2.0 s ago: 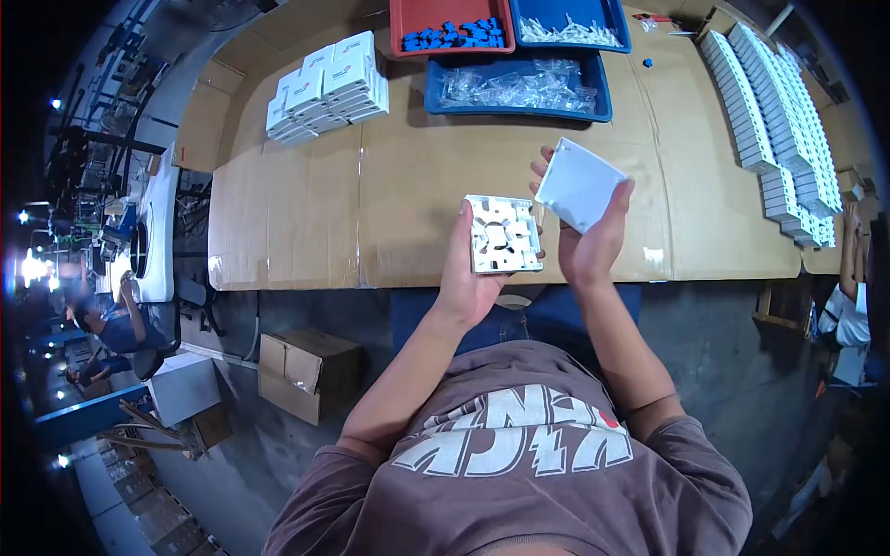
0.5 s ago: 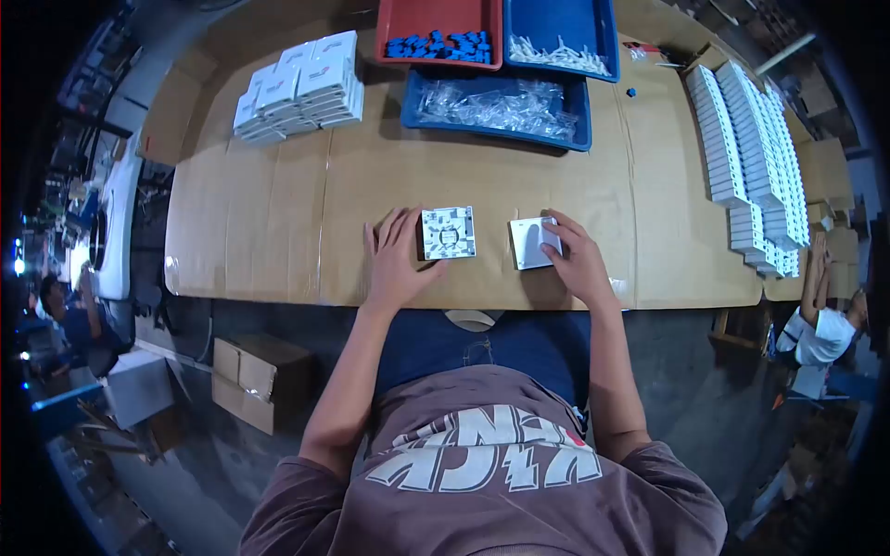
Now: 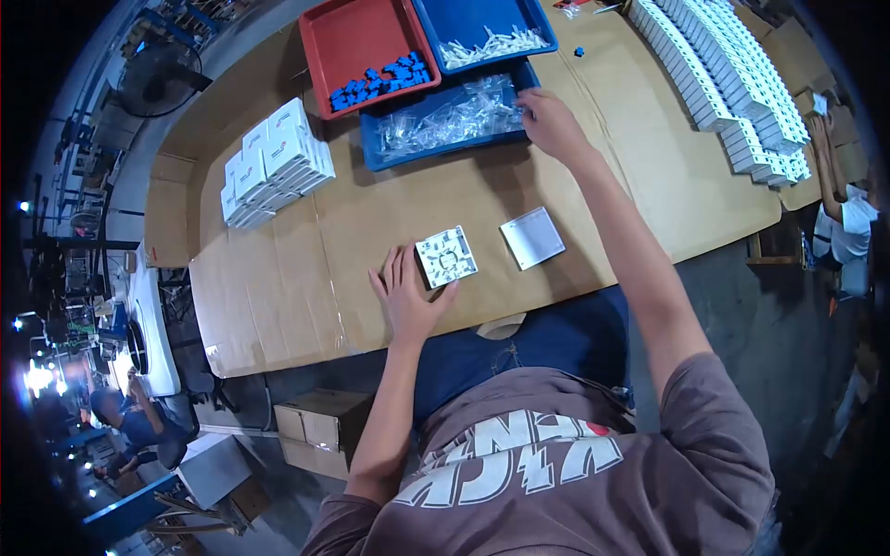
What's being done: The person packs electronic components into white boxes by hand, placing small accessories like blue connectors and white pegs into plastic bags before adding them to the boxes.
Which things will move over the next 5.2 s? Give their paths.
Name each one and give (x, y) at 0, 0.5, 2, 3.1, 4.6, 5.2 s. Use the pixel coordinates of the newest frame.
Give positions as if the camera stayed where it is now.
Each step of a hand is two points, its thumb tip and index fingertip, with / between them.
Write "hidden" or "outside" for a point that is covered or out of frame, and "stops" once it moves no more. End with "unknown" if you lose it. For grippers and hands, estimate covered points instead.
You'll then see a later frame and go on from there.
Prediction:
small clear plastic bag: hidden (506, 96) (463, 235) (436, 229) (438, 281) (451, 302)
left hand: (454, 284)/(410, 244) (430, 280)/(391, 251) (475, 255)/(471, 244) (444, 244)/(454, 244) (456, 291)/(439, 260) (448, 284)/(465, 276)
right hand: (525, 110)/(520, 105) (507, 90)/(508, 87) (480, 241)/(482, 232) (467, 245)/(462, 234) (457, 266)/(461, 256) (457, 266)/(450, 274)

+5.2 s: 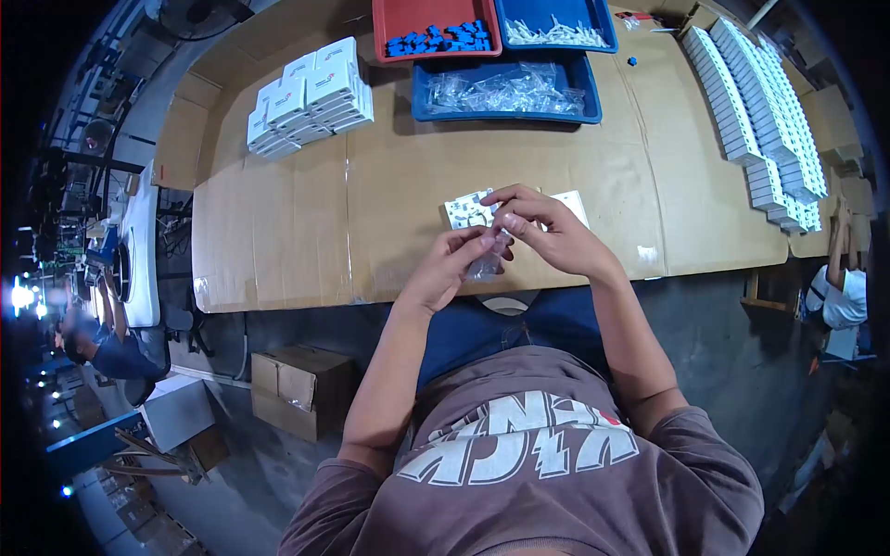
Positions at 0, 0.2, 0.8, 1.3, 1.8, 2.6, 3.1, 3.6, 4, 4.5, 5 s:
small clear plastic bag: (487, 256) (488, 256) (492, 260) (494, 260) (496, 256) (500, 261) (486, 259) (486, 231) (489, 244) (477, 251) (477, 250)
small metal screw: hidden hidden hidden hidden hidden hidden hidden (515, 176) (498, 228) hidden hidden
left hand: (486, 237)/(502, 234) (485, 236)/(503, 241) (480, 228)/(511, 233) (483, 223)/(514, 231) (485, 220)/(514, 228) (484, 230)/(520, 248) (466, 232)/(508, 244) (461, 205)/(506, 212) (473, 221)/(503, 225) (466, 225)/(495, 229) (463, 223)/(493, 227)
right hand: (505, 217)/(492, 226) (505, 218)/(487, 225) (506, 225)/(485, 241) (501, 220)/(488, 243) (495, 222)/(491, 249) (558, 34)/(558, 28) (544, 19)/(541, 13) (523, 168)/(521, 161) (510, 228)/(505, 223) (478, 241)/(480, 241) (466, 232)/(480, 252)

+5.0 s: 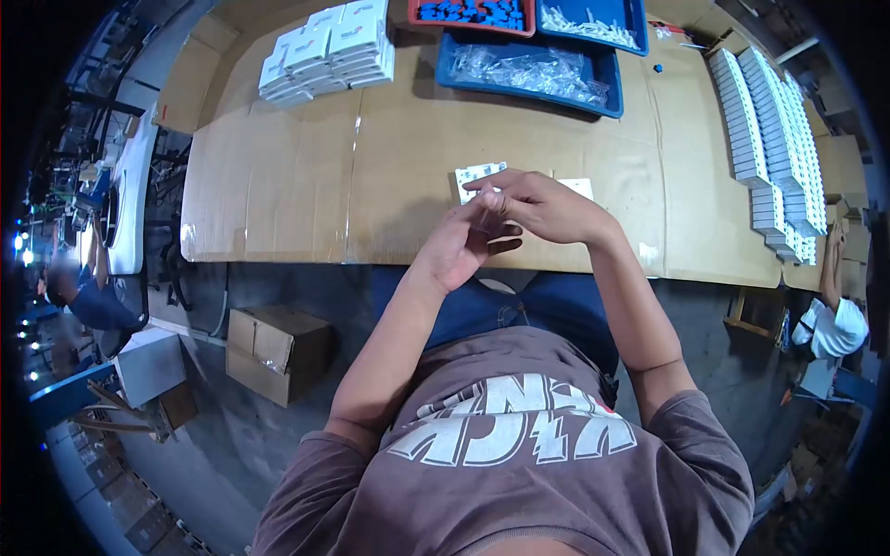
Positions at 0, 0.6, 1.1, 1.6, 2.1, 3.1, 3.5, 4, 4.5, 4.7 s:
small clear plastic bag: (488, 218) (484, 217) (483, 225) (486, 228) (493, 225) (487, 239) (490, 238) (491, 228) stops
white plastic peg: hidden hidden hidden (560, 23) (505, 198) hidden hidden hidden hidden hidden
left hand: (479, 189)/(507, 198) (467, 200)/(497, 207) (468, 200)/(504, 216) (466, 204)/(501, 219) (473, 202)/(506, 213) (480, 211)/(502, 209) (476, 208)/(503, 208) (474, 203)/(509, 215) stops
right hand: (485, 196)/(492, 220) (571, 28)/(568, 25) (560, 9)/(555, 3) (560, 26)/(561, 21) (514, 197)/(513, 194) (487, 227)/(488, 232) (488, 222)/(491, 230) (594, 48)/(592, 46) (632, 23)/(631, 22) (625, 23)/(628, 20)

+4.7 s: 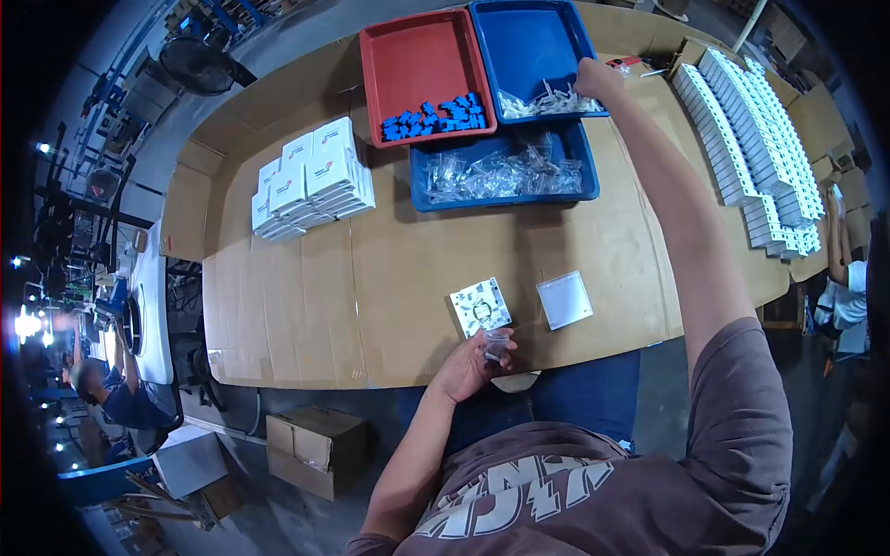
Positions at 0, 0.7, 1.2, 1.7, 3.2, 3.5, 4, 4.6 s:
right hand: (581, 83)/(584, 78) (578, 93)/(582, 85) (584, 81)/(587, 76) (541, 99)/(532, 97) (500, 336)/(497, 328) (493, 342)/(490, 341) (500, 317)/(495, 313) (579, 84)/(574, 81)

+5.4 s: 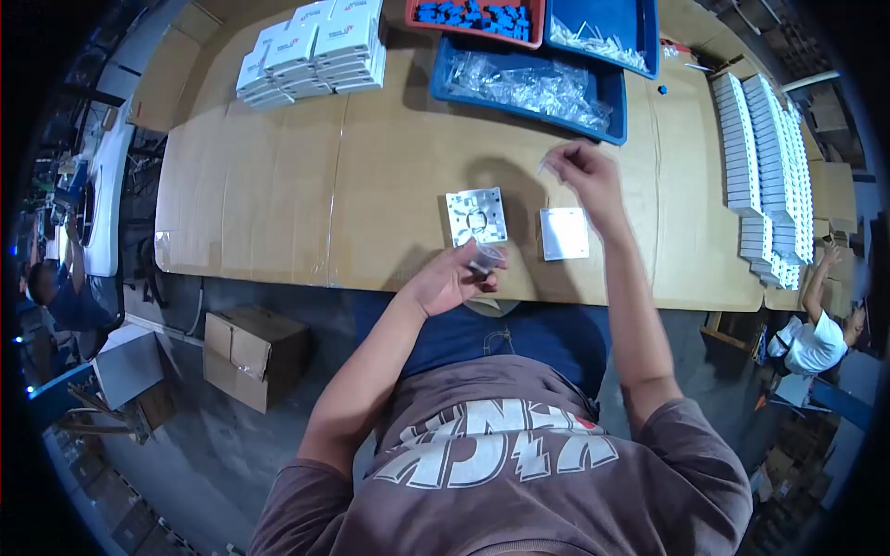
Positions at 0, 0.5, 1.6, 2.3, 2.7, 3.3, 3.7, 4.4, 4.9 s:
thin clear sleeve: (542, 167) (494, 243) hidden hidden hidden hidden hidden hidden hidden
thin clear sleeve: hidden hidden hidden hidden hidden (595, 56) (523, 229) (495, 241) (516, 241)
right hand: (554, 157)/(552, 154) (504, 245)/(502, 237) (538, 190)/(529, 187) (577, 24)/(577, 22) (564, 27)/(564, 23) (598, 49)/(600, 39) (536, 224)/(533, 220) (507, 240)/(504, 234) (534, 241)/(531, 235)

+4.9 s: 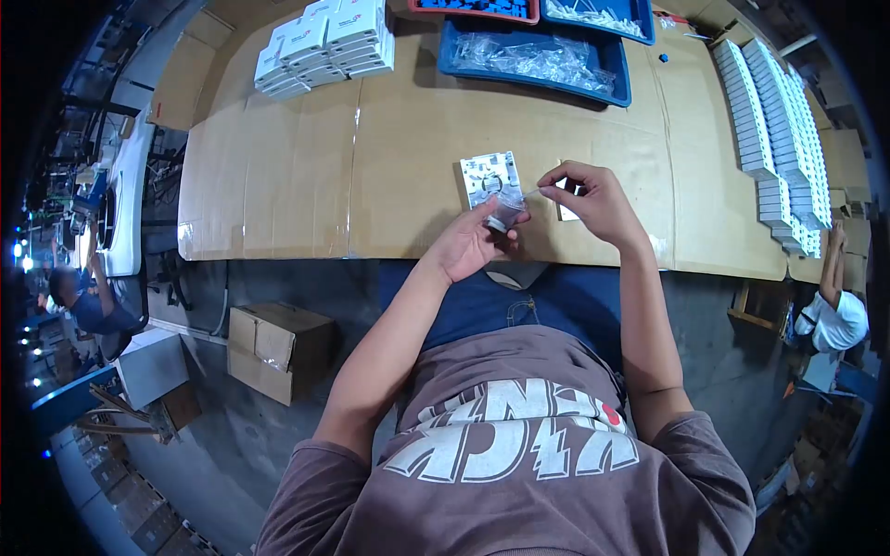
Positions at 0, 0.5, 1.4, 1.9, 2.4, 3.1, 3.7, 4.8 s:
small clear plastic bag: (503, 210) (503, 218) (521, 223) (517, 212) (516, 202) (511, 176) (514, 181) (501, 193)
left hand: (487, 197)/(516, 201) (492, 200)/(515, 204) (516, 216)/(535, 222) (518, 216)/(524, 210) (504, 192)/(506, 190) (500, 165)/(495, 166) (508, 169)/(511, 166) (494, 186)/(496, 186)
right hand: (547, 191)/(544, 186) (520, 209)/(515, 200) (533, 215)/(537, 210) (535, 210)/(531, 193) (528, 195)/(524, 190) (526, 168)/(522, 166) (529, 170)/(525, 165) (508, 186)/(507, 185)

